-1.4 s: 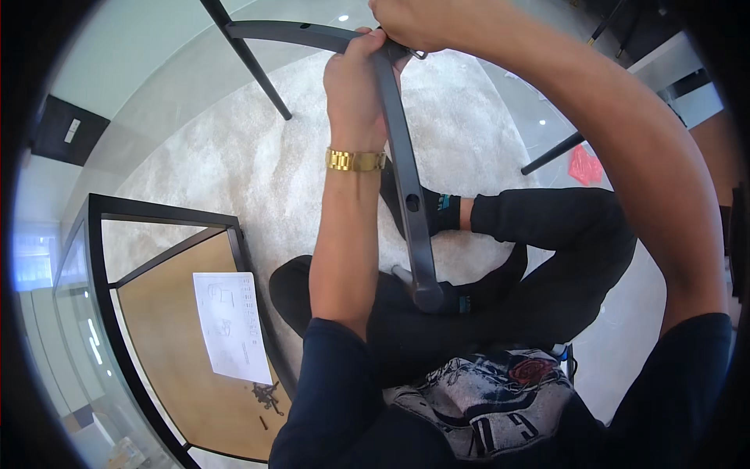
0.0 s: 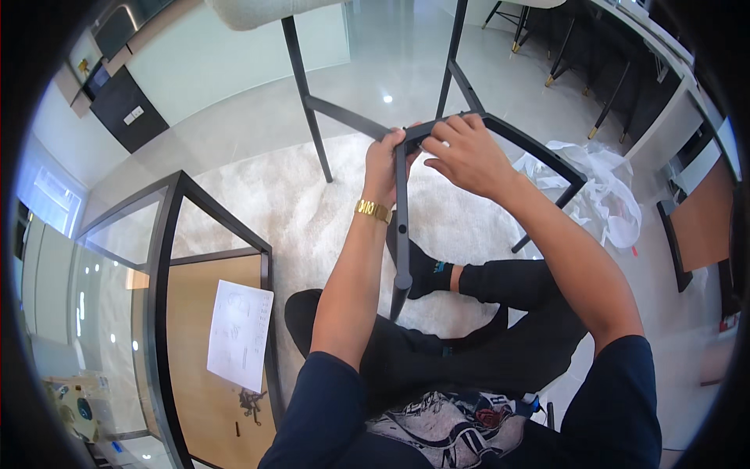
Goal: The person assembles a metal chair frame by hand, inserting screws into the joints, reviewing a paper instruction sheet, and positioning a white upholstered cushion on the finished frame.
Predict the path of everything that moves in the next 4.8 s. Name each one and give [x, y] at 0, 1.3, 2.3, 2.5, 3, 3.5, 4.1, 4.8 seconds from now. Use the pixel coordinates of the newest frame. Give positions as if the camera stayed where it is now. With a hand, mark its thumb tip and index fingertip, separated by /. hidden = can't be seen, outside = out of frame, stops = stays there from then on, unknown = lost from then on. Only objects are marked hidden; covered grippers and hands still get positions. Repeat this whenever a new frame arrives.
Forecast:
black metal chair frame with white backrest: [422, 131] [462, 119] [464, 120] [465, 122] [464, 122] [444, 127] [447, 127] [453, 131]
left hand: [399, 130]/[407, 132] [466, 127]/[465, 103] [472, 133]/[461, 119] [473, 135]/[463, 115] [485, 139]/[464, 121] [470, 85]/[461, 113] [472, 91]/[461, 116] [475, 112]/[457, 120]
right hand: [433, 154]/[436, 149] [483, 144]/[483, 137] [478, 144]/[479, 141] [478, 143]/[478, 140] [474, 142]/[466, 157] [475, 130]/[465, 123] [481, 130]/[472, 134] [483, 147]/[480, 139]

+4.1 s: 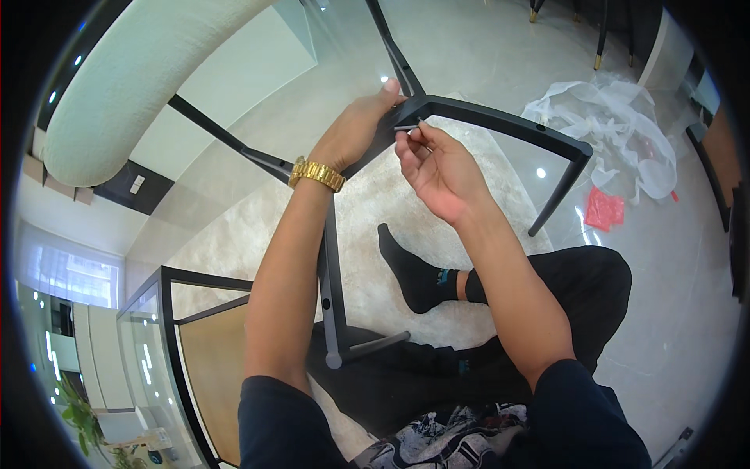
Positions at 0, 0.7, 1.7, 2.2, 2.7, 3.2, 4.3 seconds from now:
black metal chair frame with white backrest: [382, 134] [397, 132] [406, 118] stops
small silver hex key: [405, 128] [431, 128] [426, 125] [426, 125] [426, 126] [428, 126] [408, 154]
left hand: [389, 79]/[403, 109] [410, 102]/[402, 114] [432, 132]/[403, 111] [431, 128]/[403, 112] [428, 126]/[402, 114] [433, 133]/[401, 111] [434, 133]/[405, 121]
right hand: [426, 121]/[415, 131] [440, 139]/[434, 129] [438, 137]/[435, 126] [429, 137]/[430, 136] [427, 135]/[425, 132] [428, 147]/[421, 152] [425, 167]/[432, 149]

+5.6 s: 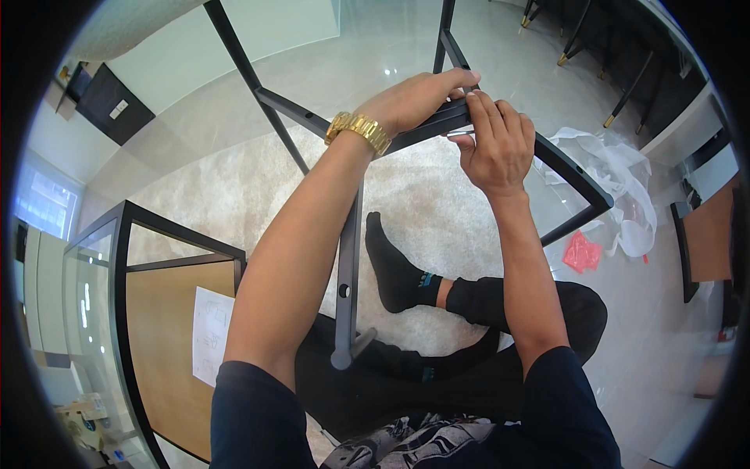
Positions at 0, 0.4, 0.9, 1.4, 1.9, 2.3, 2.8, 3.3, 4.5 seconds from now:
black metal chair frame with white backrest: [434, 124] [431, 123] [432, 127] [416, 125] [418, 122] [414, 118] [423, 112] [417, 125] [349, 113]
left hand: [476, 74]/[457, 99] [474, 61]/[457, 98] [483, 66]/[468, 88] [357, 161]/[310, 145] [377, 197]/[367, 200] [349, 191]/[352, 173] [359, 170]/[353, 176] [319, 311]/[301, 266] [356, 458]/[346, 453]
right hand: [447, 130]/[475, 98] [460, 110]/[471, 97] [467, 110]/[467, 94] [526, 111]/[522, 110] [585, 142]/[584, 167] [587, 167]/[580, 192] [582, 172]/[576, 195] [501, 140]/[514, 138] [498, 113]/[516, 103]

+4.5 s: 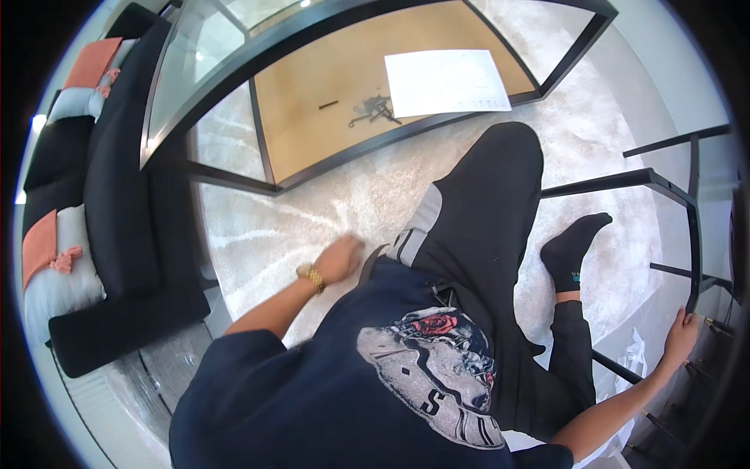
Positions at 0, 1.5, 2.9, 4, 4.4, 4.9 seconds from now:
black metal chair frame with white backrest: [673, 192] [706, 296] stops
left hand: [359, 259]/[362, 246] [357, 249]/[369, 217] [422, 280]/[381, 236] [410, 272]/[391, 239] [411, 278]/[388, 237] [408, 280]/[378, 228]
right hand: [684, 307]/[687, 319] [724, 248]/[722, 240] [600, 329]/[598, 321] outside outside [581, 429]/[583, 416]

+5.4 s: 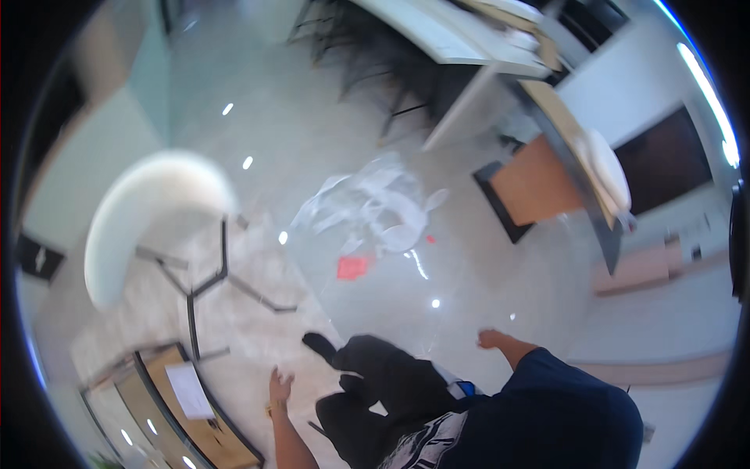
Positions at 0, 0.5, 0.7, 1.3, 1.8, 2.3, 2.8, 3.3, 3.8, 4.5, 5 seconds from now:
white upholstered seat cushion: [605, 164] [605, 164] [605, 164] [605, 164] [605, 164] [577, 154] [586, 147] [593, 159] [627, 344] hidden outside
left hand: [293, 376]/[274, 366] [334, 411]/[315, 403] [378, 391]/[356, 383] [409, 293]/[397, 295] [543, 173]/[533, 165] [566, 156]/[547, 149] [569, 156]/[546, 149] [533, 171]/[506, 176] outside/[341, 455] outside outside
right hand: [476, 344]/[481, 340] [464, 339]/[459, 338] [495, 286]/[492, 286] [554, 232]/[552, 237] [599, 193]/[597, 195] [591, 186]/[583, 192] [606, 186]/[598, 185] [595, 156]/[577, 154] [564, 200]/[562, 163] [249, 432]/[154, 410] [354, 379]/[327, 348]

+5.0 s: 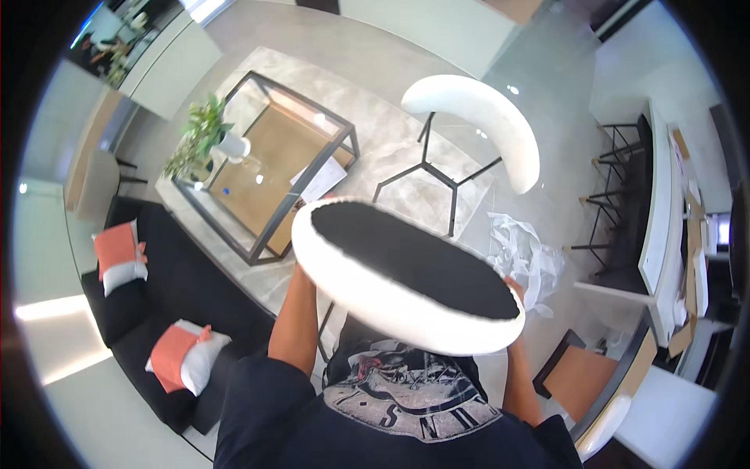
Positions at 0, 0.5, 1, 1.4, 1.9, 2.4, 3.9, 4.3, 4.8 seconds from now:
white upholstered seat cushion: [408, 276] [435, 212] [442, 180] [438, 176] stops
left hand: [310, 211]/[325, 202] [374, 177]/[361, 193] [405, 145]/[389, 152] [410, 145]/[401, 147] [399, 161]/[397, 156] [397, 159]/[395, 155] [327, 253]/[301, 264] [327, 254]/[299, 266] [325, 259]/[299, 269]
right hand: [490, 302]/[504, 283] [484, 261]/[486, 256] [483, 212]/[483, 213] [483, 201]/[482, 205] [481, 211]/[481, 208] [479, 213]/[480, 210] [417, 227]/[434, 207] [441, 168]/[456, 161] [435, 170]/[453, 162]

